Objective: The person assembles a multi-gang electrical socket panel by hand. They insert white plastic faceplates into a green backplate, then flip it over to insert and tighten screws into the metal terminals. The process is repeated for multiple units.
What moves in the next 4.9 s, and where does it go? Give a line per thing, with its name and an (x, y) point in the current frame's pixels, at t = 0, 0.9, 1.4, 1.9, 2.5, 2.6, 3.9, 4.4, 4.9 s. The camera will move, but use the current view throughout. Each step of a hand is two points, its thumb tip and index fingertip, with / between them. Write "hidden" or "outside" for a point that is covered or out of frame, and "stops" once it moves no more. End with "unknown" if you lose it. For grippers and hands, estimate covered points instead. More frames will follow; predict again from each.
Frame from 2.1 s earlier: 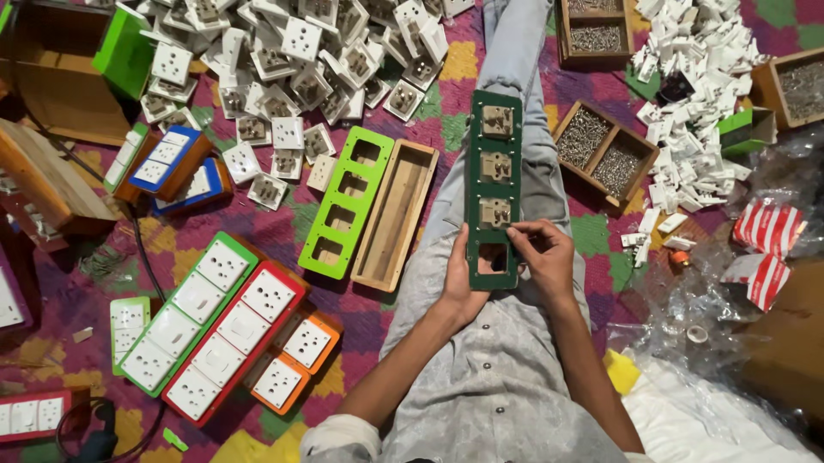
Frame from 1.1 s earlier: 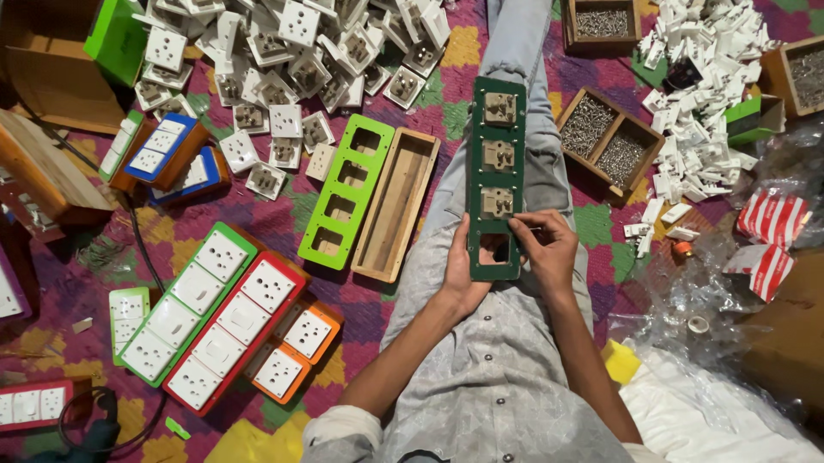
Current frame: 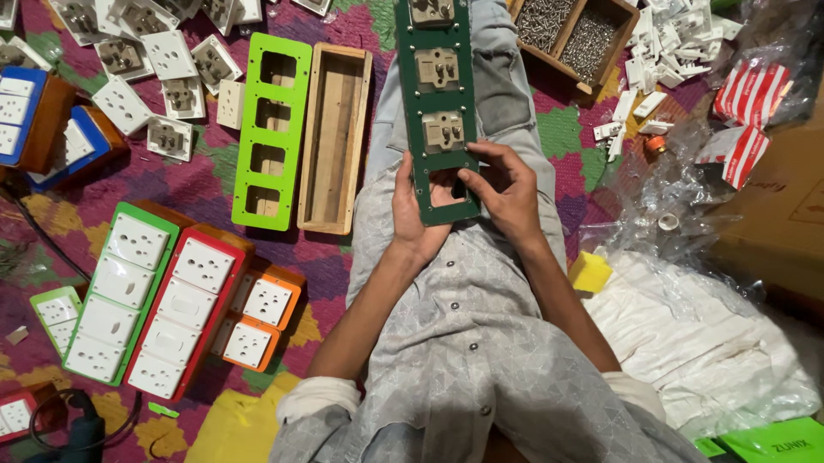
dark green socket panel: (438, 84) (435, 82) (434, 79) (480, 69) (444, 192) (430, 180) (415, 170) (419, 175) (432, 173)
left hand: (404, 153)/(445, 139) (408, 155)/(445, 141) (405, 150)/(446, 132) (402, 164)/(461, 129) (467, 236)/(460, 157) (466, 210)/(462, 163) (460, 182)/(455, 162) (466, 191)/(449, 154) (477, 191)/(469, 165)
right hand: (462, 173)/(470, 147) (460, 167)/(472, 152) (454, 187)/(479, 142) (479, 186)/(484, 156) (584, 175)/(552, 183) (558, 165)/(528, 176) (569, 145)/(550, 159) outside unknown

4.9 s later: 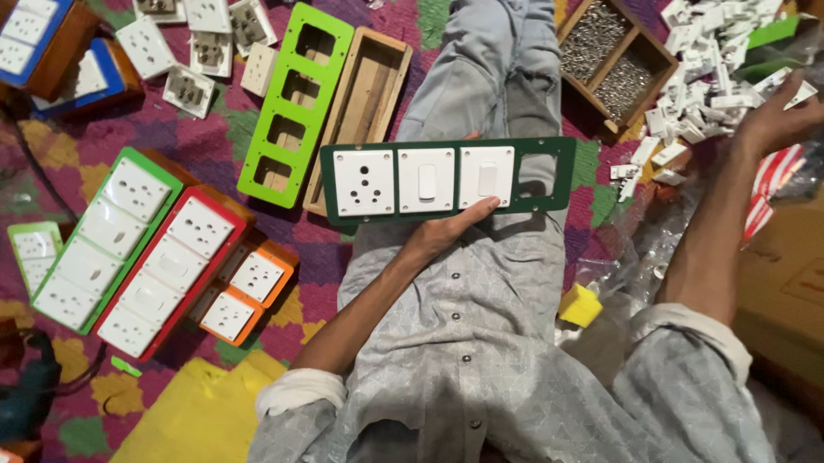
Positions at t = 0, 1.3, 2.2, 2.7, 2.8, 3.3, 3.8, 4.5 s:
dark green socket panel: (449, 179) (452, 177) (457, 158) (455, 152) (457, 154) stops
left hand: (491, 206)/(488, 178) (497, 205)/(496, 182) (493, 219)/(520, 217) (359, 55)/(366, 48) (338, 51)/(345, 45) outside unknown

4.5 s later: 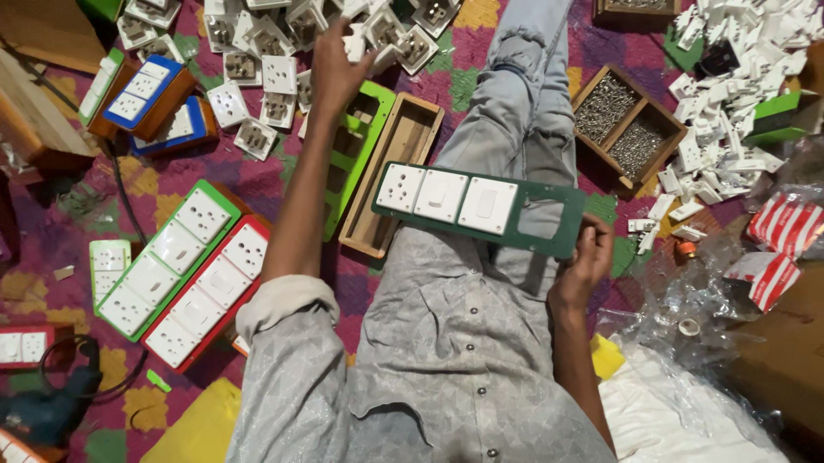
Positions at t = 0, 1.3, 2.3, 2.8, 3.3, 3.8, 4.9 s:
dark green socket panel: (476, 208) (439, 201) (478, 221) stops
white socket faceplate: (353, 45) (567, 238) (646, 264) (576, 253) (561, 228) (562, 231) (557, 225)
left hand: (380, 50)/(353, 15) (462, 236)/(489, 119) (493, 258)/(517, 190) (489, 252)/(513, 187) stops
right hand: (592, 229)/(584, 216) (558, 234)/(554, 208) (650, 267)/(653, 257) (575, 261)/(568, 252) (551, 254)/(538, 253) (531, 232)/(594, 222) (531, 230)/(589, 207)

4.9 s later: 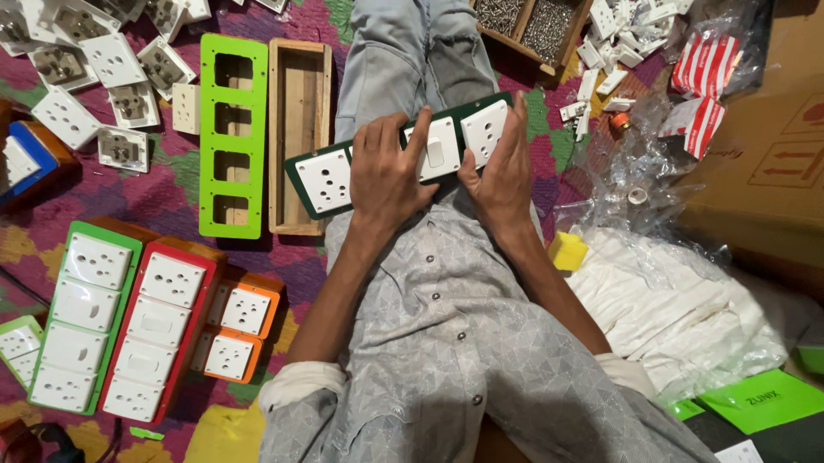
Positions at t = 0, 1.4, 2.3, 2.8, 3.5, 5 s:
left hand: (432, 180)/(426, 108) (436, 180)/(428, 112) (434, 187)/(439, 113) (433, 168)/(463, 135) (435, 167)/(466, 135) (430, 199)/(471, 129)
right hand: (464, 147)/(515, 103) (507, 16)/(510, 12) outside (505, 116)/(507, 111) (476, 130)/(476, 120) (539, 89)/(517, 71)

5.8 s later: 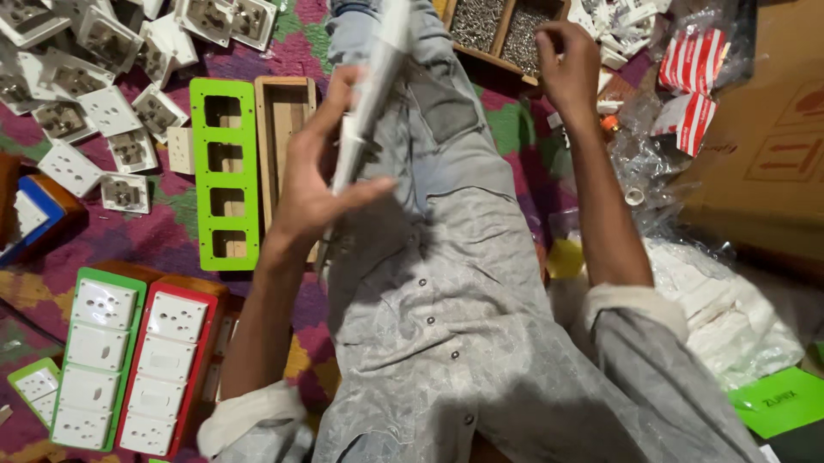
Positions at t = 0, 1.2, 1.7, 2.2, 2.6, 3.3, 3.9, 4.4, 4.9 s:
dark green socket panel: (363, 122) (365, 161) stops
white socket faceplate: (393, 26) (345, 84) (346, 82) (349, 84) (347, 86) (346, 86) (349, 85) stops
left hand: (393, 189)/(375, 99) (346, 162)/(383, 121) (352, 160)/(382, 130) (358, 163)/(385, 122) (356, 170)/(380, 122) (357, 170)/(387, 138) (362, 168)/(388, 134) (363, 170)/(389, 137) (365, 171)/(392, 142)
right hand: (537, 36)/(539, 29) (454, 75)/(459, 70) (351, 102)/(345, 90) (363, 90)/(361, 88) (406, 90)/(402, 79) (384, 108)/(381, 94) (380, 106)/(383, 92) (379, 105)/(384, 95) (384, 107)/(393, 90)

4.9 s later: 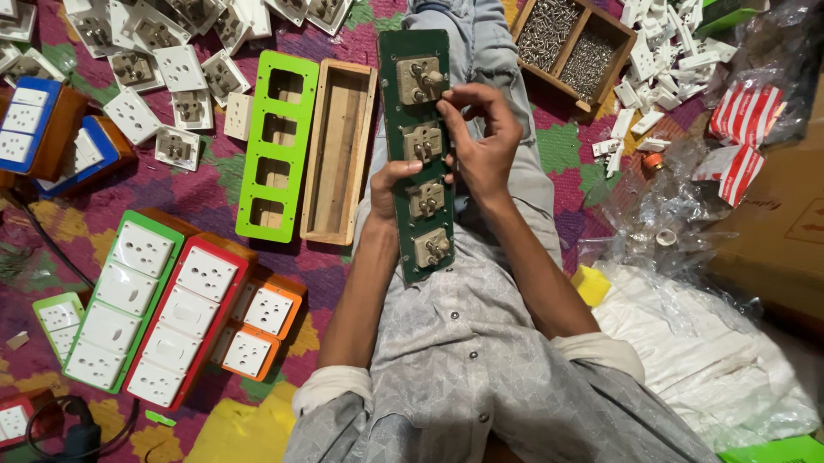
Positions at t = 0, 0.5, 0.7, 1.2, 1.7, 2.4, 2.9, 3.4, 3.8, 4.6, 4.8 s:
dark green socket panel: (420, 157) (420, 157) (420, 157) (414, 156) (413, 158) (414, 159) (414, 158) (414, 158) (413, 158) (458, 137) (445, 146)
white socket faceplate: (418, 80) (419, 81) (419, 79) (412, 82) (411, 82) (411, 83) (412, 82) (412, 81) (412, 81) (448, 60) (430, 71)
left hand: (415, 165)/(443, 142) (415, 165)/(443, 137) (415, 164)/(443, 136) (408, 164)/(441, 140) (406, 165)/(435, 141) (406, 166)/(437, 143) (407, 165)/(438, 140) (409, 167)/(438, 142) (408, 167)/(437, 143) (448, 116)/(424, 79) (437, 97)/(437, 85)
right hand: (444, 106)/(457, 91) (445, 107)/(474, 83) (440, 102)/(457, 86) (444, 131)/(451, 99) (437, 133)/(440, 100) (436, 127)/(434, 115) (439, 128)/(447, 105) (439, 133)/(445, 101) (440, 132)/(444, 101) (477, 208)/(482, 146) (467, 213)/(471, 154)

